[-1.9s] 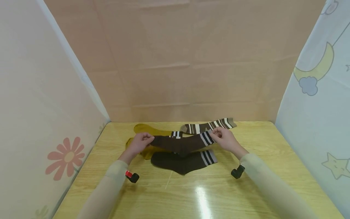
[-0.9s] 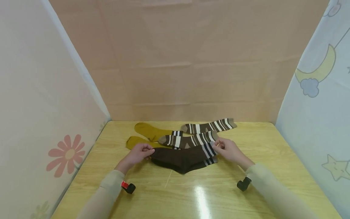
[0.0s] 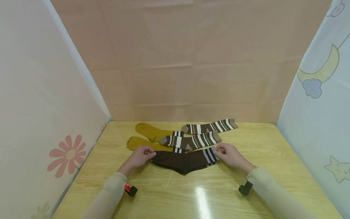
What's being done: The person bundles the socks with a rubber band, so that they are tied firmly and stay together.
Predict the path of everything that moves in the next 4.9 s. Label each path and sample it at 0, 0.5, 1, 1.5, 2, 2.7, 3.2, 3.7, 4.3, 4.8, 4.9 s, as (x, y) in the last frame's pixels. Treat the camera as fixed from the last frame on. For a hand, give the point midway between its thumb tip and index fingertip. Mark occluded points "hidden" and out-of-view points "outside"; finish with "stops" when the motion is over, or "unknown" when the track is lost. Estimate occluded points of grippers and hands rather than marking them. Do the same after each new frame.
left hand: (156, 156) (156, 156) (156, 157) (156, 158) (156, 159) (157, 158) (157, 155) (158, 150) (157, 147) (162, 144) (163, 143)
right hand: (218, 154) (218, 155) (218, 156) (218, 157) (218, 157) (219, 153) (223, 148) (224, 145) (220, 143) stops

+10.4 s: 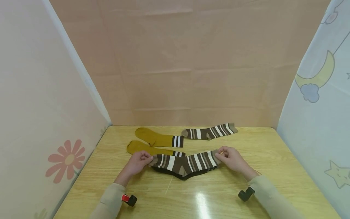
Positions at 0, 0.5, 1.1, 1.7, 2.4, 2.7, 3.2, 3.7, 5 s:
left hand: (153, 160) (153, 161) (153, 163) (154, 164) (154, 160) (159, 151) (175, 146) (184, 142) (186, 140)
right hand: (220, 157) (219, 158) (220, 159) (219, 159) (220, 156) (224, 151) (231, 143) (235, 136) (238, 129)

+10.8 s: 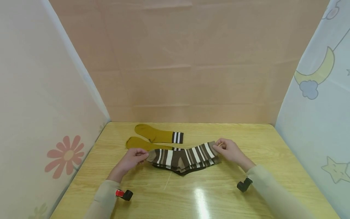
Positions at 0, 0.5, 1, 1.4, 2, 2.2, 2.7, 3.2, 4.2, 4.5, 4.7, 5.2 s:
left hand: (150, 156) (150, 158) (150, 161) (151, 163) (152, 163) (151, 163) (151, 163) (150, 162) (129, 142) (129, 143) stops
right hand: (217, 149) (218, 153) (218, 155) (218, 155) (218, 156) (217, 156) (218, 150) (208, 145) (188, 150) (186, 150) (186, 151) (186, 153)

